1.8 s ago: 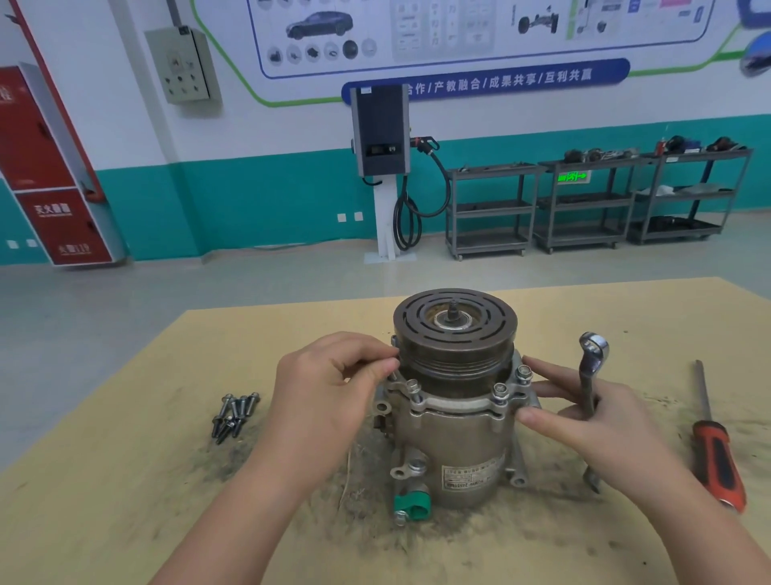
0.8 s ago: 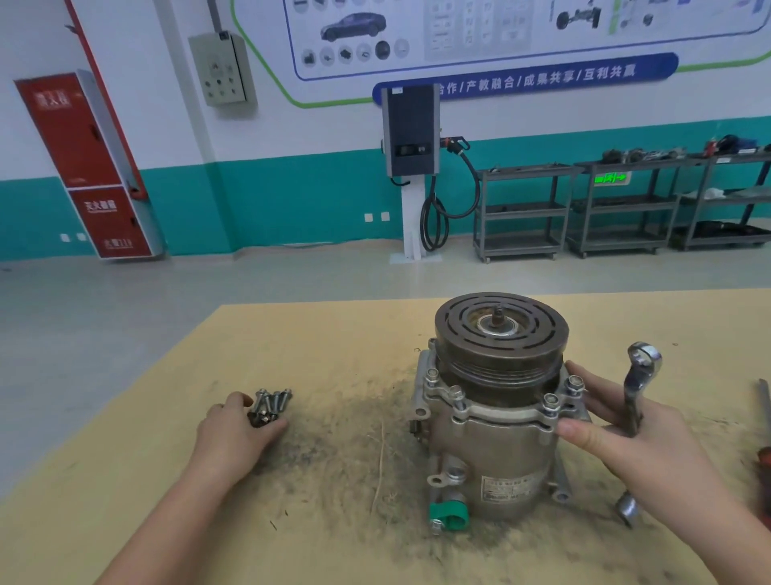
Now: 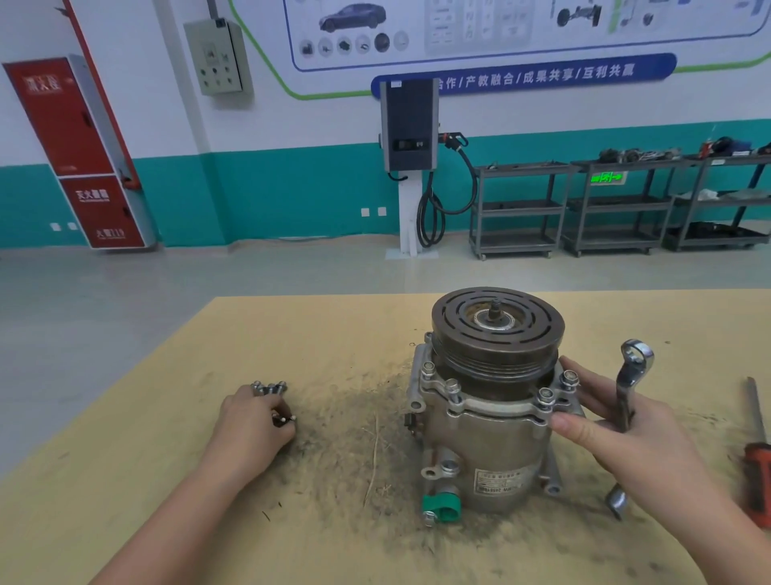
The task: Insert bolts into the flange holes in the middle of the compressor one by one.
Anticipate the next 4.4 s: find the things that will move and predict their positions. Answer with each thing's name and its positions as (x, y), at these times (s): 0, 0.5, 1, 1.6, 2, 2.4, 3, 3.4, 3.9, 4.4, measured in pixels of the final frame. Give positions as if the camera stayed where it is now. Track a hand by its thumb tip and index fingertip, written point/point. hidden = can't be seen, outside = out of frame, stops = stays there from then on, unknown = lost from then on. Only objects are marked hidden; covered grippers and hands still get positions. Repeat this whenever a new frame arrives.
metal compressor with pulley: (492, 403) (490, 399) (490, 400) (461, 392) (458, 392) (460, 390) (460, 389) (460, 391) (457, 392) (467, 390)
silver offset ring wrench: (624, 420) (620, 422) (618, 422) (596, 389) (554, 413) (558, 427) (558, 429) (558, 432) (560, 435) (575, 424)
steel flange bolt: (279, 416) (414, 311) (407, 326) (398, 345) stops
steel flange bolt: hidden hidden (276, 422) (276, 422) (278, 422) (336, 361) (404, 324) (397, 329) stops
dark steel flange bolt: hidden (241, 431) (241, 431) (241, 431) (241, 431) (241, 431) (241, 431) (261, 412) (283, 390) (401, 304)
left hand: (292, 423)/(291, 418) (411, 312)/(419, 298) (425, 327)/(446, 313) (389, 359)/(386, 319) (294, 415)/(285, 397) (334, 361)/(341, 356) (402, 326)/(406, 320) (299, 366)/(300, 344) (286, 382)/(295, 381) (400, 299)/(406, 307)
right hand: (552, 421)/(555, 353) (550, 419)/(552, 357) (553, 418)/(554, 354) (538, 328)/(545, 336) (458, 405)/(514, 343) (477, 414)/(524, 347) (479, 420)/(521, 353) (479, 416)/(525, 354) (487, 420)/(527, 351) (484, 422)/(523, 354)

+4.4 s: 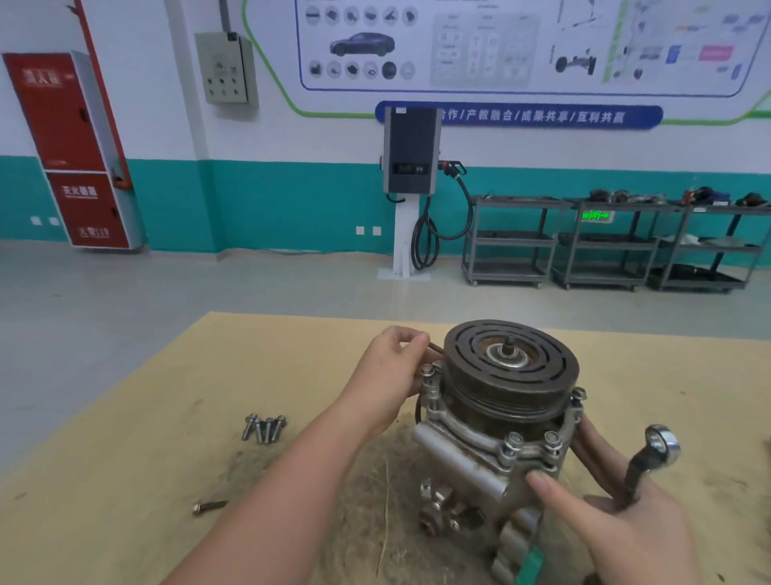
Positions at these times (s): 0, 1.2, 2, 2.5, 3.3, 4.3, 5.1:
metal compressor with pulley: (500, 446) (544, 431) (507, 438) (502, 438) (501, 438) (506, 439) (475, 421)
silver offset ring wrench: (630, 499) (662, 491) (651, 491) (651, 503) (647, 504) (637, 502) (614, 402)
dark steel flange bolt: (434, 346) (486, 375) (495, 437) stops
dark steel flange bolt: (210, 507) (210, 507) (210, 507) (208, 510) (397, 419) hidden (400, 390)
left hand: (423, 336)/(430, 346) (459, 350)/(468, 363) (427, 395)/(468, 411) (205, 512)/(212, 512) (381, 416)/(392, 399) (467, 362)/(485, 358) (443, 419)/(398, 353)
right hand: (521, 486)/(564, 411) (572, 452)/(599, 433) (568, 472)/(580, 410) (571, 462)/(583, 423) (568, 459)/(582, 414) (568, 448)/(577, 410) (536, 363)/(521, 360)

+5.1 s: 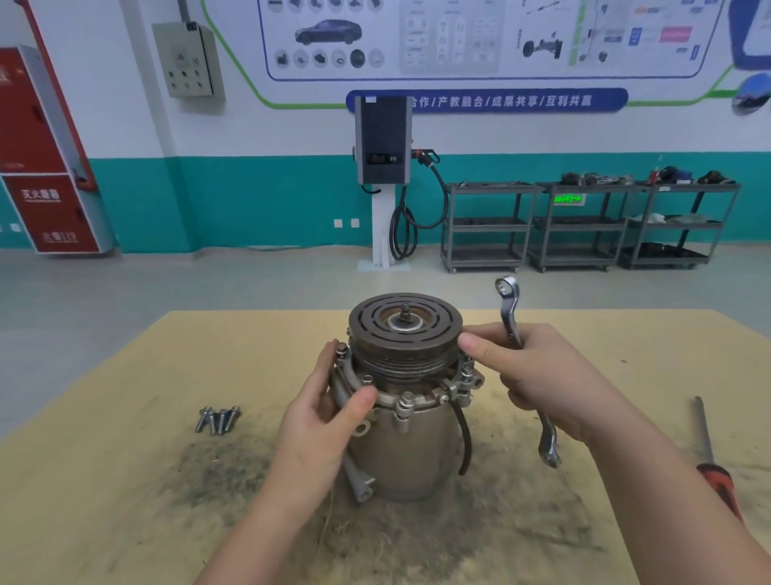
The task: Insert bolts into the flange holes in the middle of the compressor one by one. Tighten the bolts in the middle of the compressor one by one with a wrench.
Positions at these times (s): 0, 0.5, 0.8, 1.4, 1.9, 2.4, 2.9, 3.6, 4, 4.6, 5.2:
metal compressor with pulley: (404, 396) (388, 392) (388, 393) (387, 393) (392, 396) (392, 397) (392, 397) (392, 398) (393, 397) (396, 414) (396, 414)
silver offset ring wrench: (526, 369) (514, 375) (507, 375) (502, 388) (515, 373) (520, 376) (516, 365) (517, 378) (519, 380) (511, 462) (524, 294)
dark steel flange bolt: (367, 382) (367, 382) (367, 382) (367, 382) (367, 382) (335, 365) (339, 365) (336, 375) (337, 373) hidden hidden
left hand: (370, 396)/(336, 337) (335, 362)/(353, 345) (330, 336)/(345, 336) (337, 328)/(354, 330) (345, 334)/(354, 326) (328, 360)/(337, 356) (345, 359)/(338, 365) (340, 371)/(343, 372) (329, 370)/(345, 364) (460, 352)/(443, 367) (419, 307)/(417, 356)
right hand: (456, 337)/(449, 336) (450, 351)/(445, 349) (448, 353)/(442, 355) (449, 348)/(446, 354) (449, 354)/(448, 361) (443, 349)/(452, 368) (450, 360)/(453, 357) (428, 373)/(458, 360) (427, 374)/(469, 373) (414, 433)/(429, 479) (548, 267)/(506, 287)

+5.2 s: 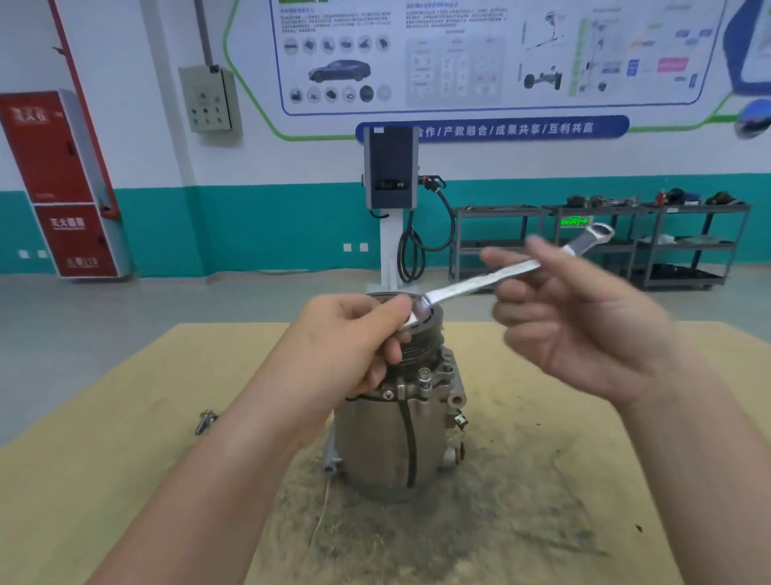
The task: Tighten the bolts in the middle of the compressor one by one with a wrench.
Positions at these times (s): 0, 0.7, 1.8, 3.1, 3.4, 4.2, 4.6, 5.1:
metal compressor with pulley: (392, 398) (391, 390) (374, 407) (395, 414) (398, 414) (399, 427) stops
silver offset ring wrench: (504, 275) (512, 315) (481, 367) (557, 360) (559, 424) (580, 366) (530, 369) (588, 434)
steel flange bolt: hidden (445, 362) hidden (450, 375) (441, 384) (442, 401) (442, 394) (434, 410)
left hand: (406, 294)/(404, 340) (443, 397)/(324, 314) (456, 416)/(466, 447) (424, 416)/(333, 349) (422, 420)/(336, 349) (418, 432)/(341, 360) stops
right hand: (522, 244)/(485, 268) (490, 315)/(489, 304) (478, 360)/(454, 314) (551, 333)/(557, 326) (532, 384)/(534, 380) (571, 342)/(581, 325) (533, 345)/(526, 345) (566, 390)/(558, 403)

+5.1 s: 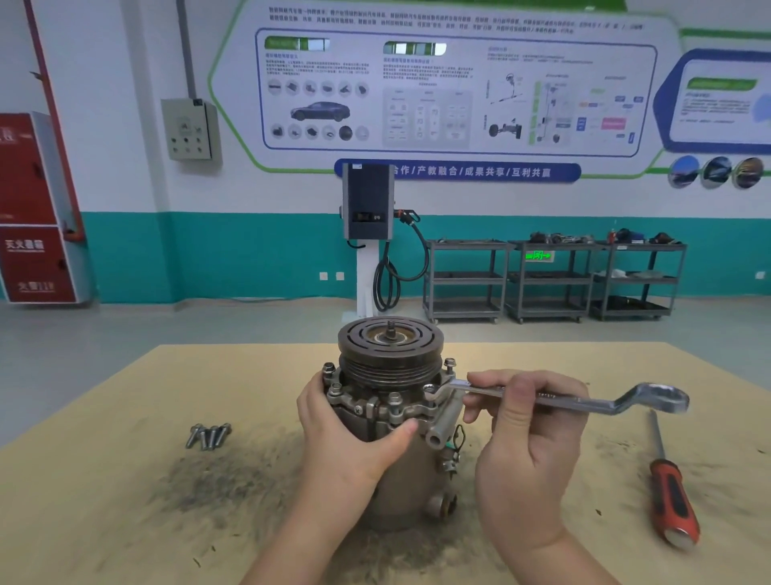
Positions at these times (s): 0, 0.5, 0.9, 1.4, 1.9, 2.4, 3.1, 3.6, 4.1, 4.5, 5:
silver offset ring wrench: (548, 399) (434, 465) (517, 381) (488, 467) (560, 386) (534, 380) (560, 391) (542, 443) (572, 386) (535, 371) (522, 439)
left hand: (413, 429)/(335, 363) (413, 426)/(333, 361) (416, 429)/(329, 358) (419, 435)/(334, 363) (418, 427)/(332, 356) (418, 424)/(332, 356) (413, 424)/(328, 357) (415, 421)/(328, 357) (327, 366)/(337, 361) (324, 366)/(334, 359) (322, 361)/(333, 357)
right hand: (531, 370)/(526, 376) (401, 411)/(394, 414) (507, 374)/(513, 361) (445, 417)/(437, 413) (528, 371)/(539, 360) (534, 358)/(512, 362) (520, 372)/(532, 357) (485, 393)/(466, 392) (524, 361)/(540, 347) (508, 354)/(527, 341) (470, 401)/(450, 394)

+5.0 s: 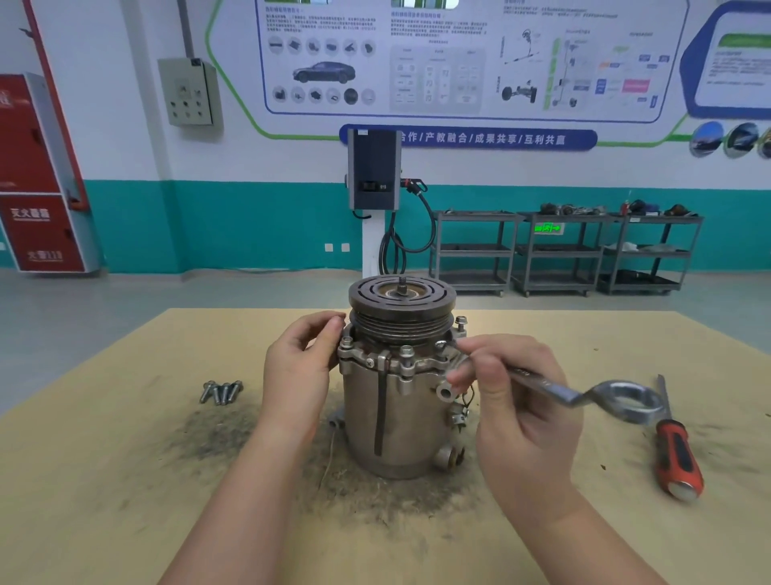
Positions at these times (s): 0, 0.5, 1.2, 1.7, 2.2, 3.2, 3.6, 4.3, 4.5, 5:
silver offset ring wrench: (538, 384) (561, 327) (555, 328) (522, 404) (585, 336) (588, 333) (539, 339) (548, 335) (532, 341) (446, 426)
left hand: (332, 318)/(343, 314) (331, 323)/(341, 317) (331, 322)/(346, 316) (332, 321)/(337, 316) (428, 363)/(331, 302) (425, 365)/(333, 305) (426, 365)/(337, 302) (428, 364)/(334, 304) (427, 369)/(334, 303) (329, 315)/(332, 310)
right hand: (487, 346)/(465, 342) (543, 300)/(532, 302) (533, 308)/(531, 309) (461, 358)/(447, 355) (548, 315)/(561, 305) (557, 314)/(547, 310) (524, 330)/(523, 319) (526, 319)/(526, 313) (517, 322)/(538, 304) (415, 384)/(414, 376)

